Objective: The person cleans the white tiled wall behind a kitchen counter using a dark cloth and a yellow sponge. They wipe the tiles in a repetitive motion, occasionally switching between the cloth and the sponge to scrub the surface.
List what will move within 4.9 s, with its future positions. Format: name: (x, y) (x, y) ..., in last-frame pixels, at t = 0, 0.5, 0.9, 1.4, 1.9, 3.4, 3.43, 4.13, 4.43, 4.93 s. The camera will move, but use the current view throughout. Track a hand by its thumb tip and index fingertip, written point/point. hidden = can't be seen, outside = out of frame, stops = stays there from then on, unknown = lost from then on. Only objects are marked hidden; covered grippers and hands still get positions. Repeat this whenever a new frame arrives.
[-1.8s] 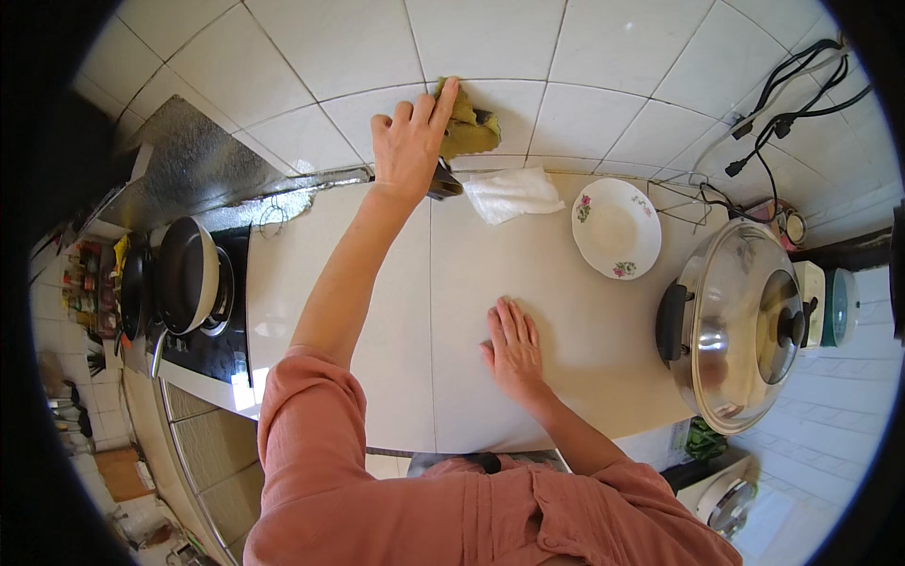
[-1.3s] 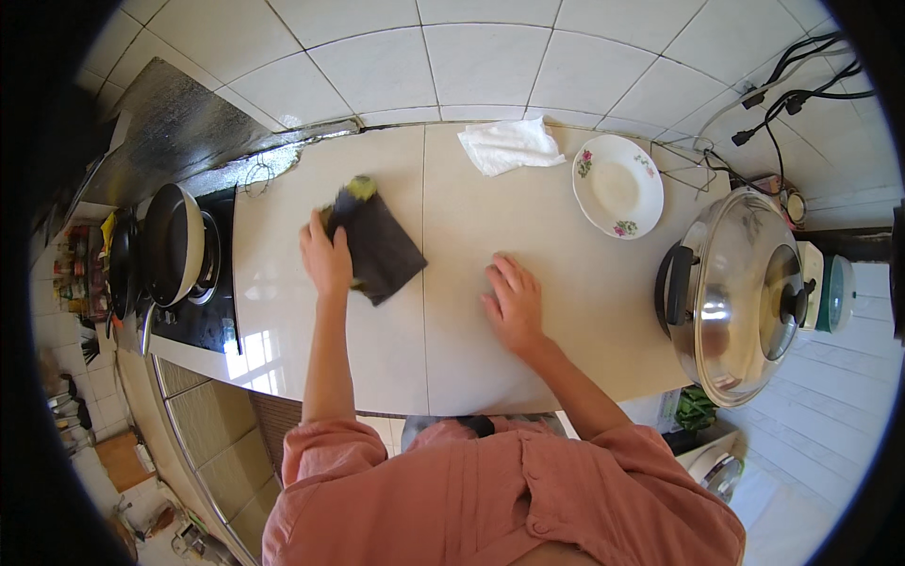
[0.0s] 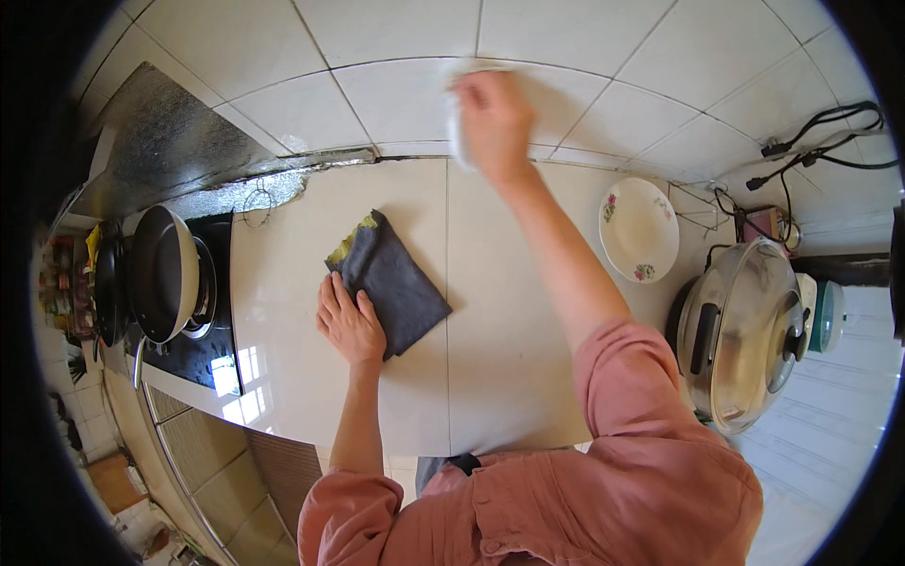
dark grey and yellow cloth: (389, 284) (389, 284) (389, 284) (389, 284) (389, 284) (449, 242) (442, 227) (370, 137) (367, 120) (489, 90)
white cloth: (464, 110) (398, 112) (368, 97) (427, 139) (386, 167) hidden hidden (543, 194) stops
left hand: (359, 293)/(334, 274) (362, 294)/(336, 275) (364, 293)/(338, 275) (364, 292)/(339, 274) (368, 293)/(343, 273) (327, 298)/(307, 277) stops
right hand: (472, 89)/(469, 85) (399, 99)/(399, 96) (390, 91)/(389, 88) (434, 113)/(439, 116) (397, 139)/(398, 138) (501, 164)/(492, 147) (501, 145)/(492, 128) (340, 90)/(343, 94) (343, 64)/(343, 69) (531, 24)/(528, 28)

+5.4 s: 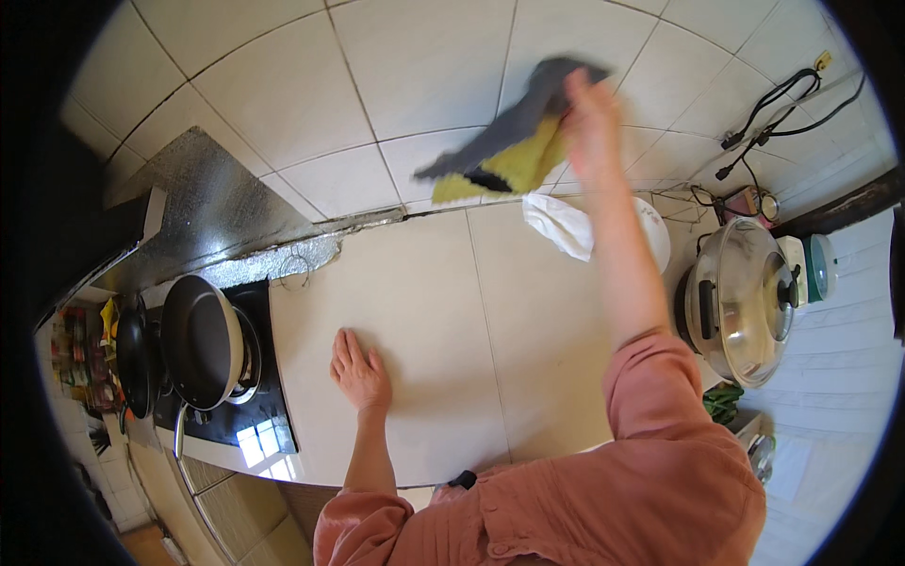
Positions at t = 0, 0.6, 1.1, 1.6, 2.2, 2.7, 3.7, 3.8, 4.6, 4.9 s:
dark grey and yellow cloth: (516, 141) (468, 140) (601, 54) (510, 29) outside (474, 126) (373, 114) (357, 100) (355, 155) (351, 152)
right hand: (572, 76)/(571, 81) (485, 68)/(490, 83) (677, 7)/outside outside unknown

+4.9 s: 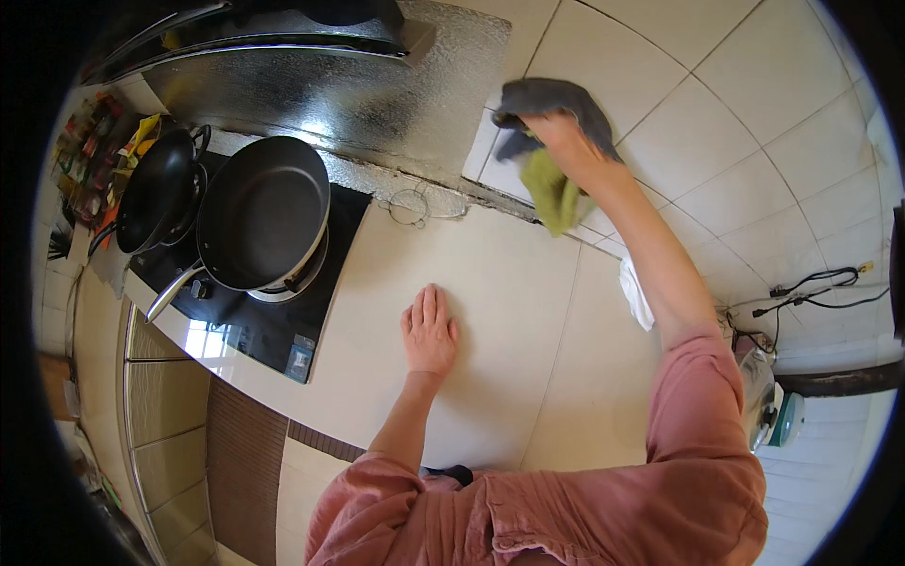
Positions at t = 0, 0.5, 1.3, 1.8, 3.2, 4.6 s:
dark grey and yellow cloth: (553, 144) (612, 158) (606, 133) (688, 234) (755, 192) (755, 214)
left hand: (451, 320)/(439, 290) (451, 319)/(437, 290) (450, 319)/(437, 290) (446, 316)/(433, 288) (434, 318)/(423, 289) (432, 316)/(419, 288)
right hand: (523, 115)/(521, 118) (600, 138)/(588, 127) (599, 121)/(579, 98) (686, 237)/(693, 221) (778, 176)/(776, 175) (742, 183)/(754, 173)

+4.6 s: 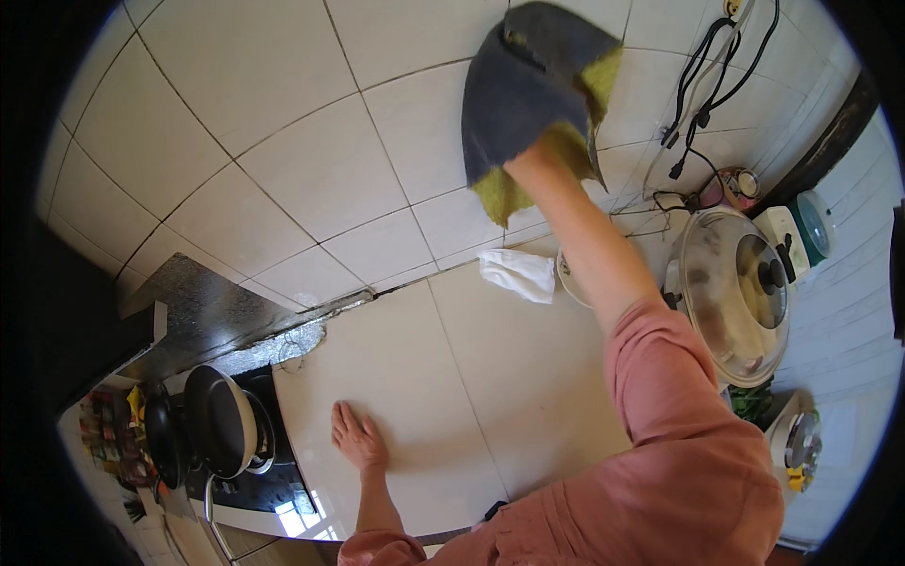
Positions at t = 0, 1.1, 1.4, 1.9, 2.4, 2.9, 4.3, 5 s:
dark grey and yellow cloth: (534, 102) (381, 194) (362, 304) (403, 331) (379, 183) (394, 180) (444, 223) (464, 195)
left hand: (365, 418)/(343, 404) (365, 416)/(343, 402) (392, 408)/(386, 394) (408, 297)/(413, 297) (414, 139)/(392, 108) (404, 164)/(391, 128) (462, 217)/(455, 198) (478, 220)/(477, 223)
right hand: (482, 95)/(494, 67) (360, 227)/(346, 215) (365, 325)/(346, 299) (565, 418)/(560, 408) (614, 410)/(619, 406) (535, 347)/(528, 323) (602, 402)/(608, 400) (601, 401)/(606, 399)

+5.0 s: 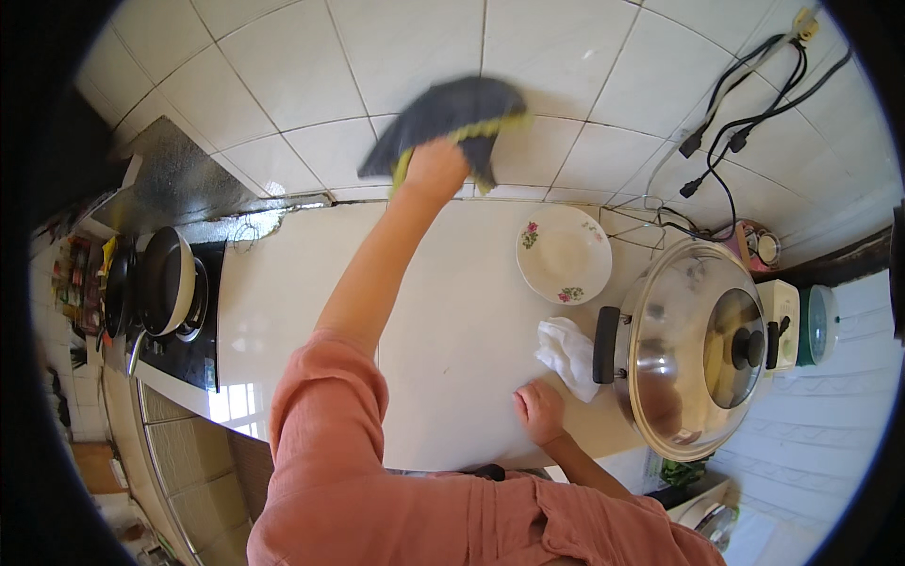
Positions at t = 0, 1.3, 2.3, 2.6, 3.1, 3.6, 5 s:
dark grey and yellow cloth: (448, 130) (474, 163) (407, 154) (391, 157) (338, 176) (352, 183) (358, 196)
left hand: (454, 160)/(452, 162) (463, 191)/(492, 176) (420, 141)/(422, 127) (385, 152)/(384, 142) (320, 156)/(312, 145) (326, 172)/(316, 161) (337, 178)/(332, 165)

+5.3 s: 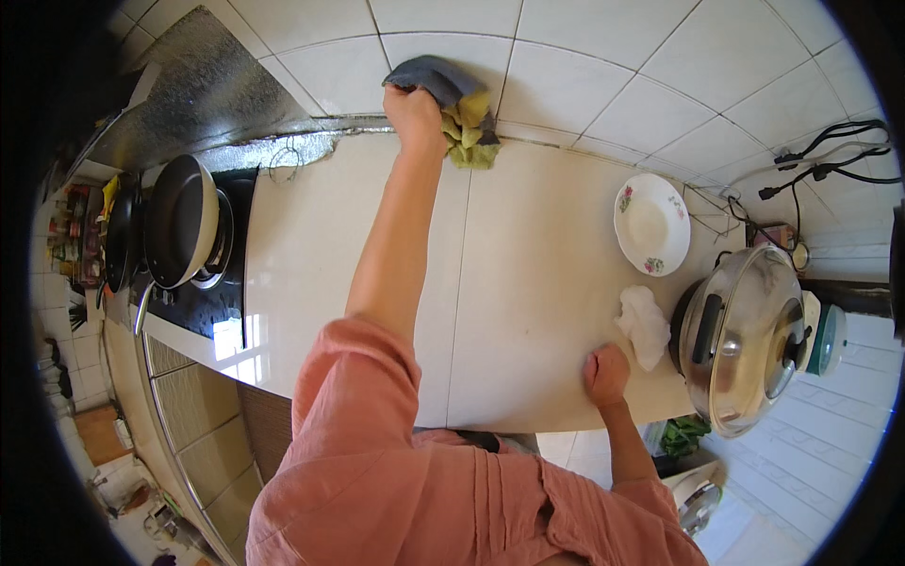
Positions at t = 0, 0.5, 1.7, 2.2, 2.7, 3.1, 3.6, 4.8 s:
dark grey and yellow cloth: (450, 106) (482, 118) (569, 126) (608, 129) (569, 137) (627, 149) (630, 95) (617, 117)
left hand: (422, 95)/(417, 76) (459, 110)/(461, 104) (566, 93)/(571, 86) (604, 97)/(609, 100) (544, 113)/(550, 108) (614, 121)/(615, 124) (608, 53)/(612, 54) (605, 83)/(599, 84)

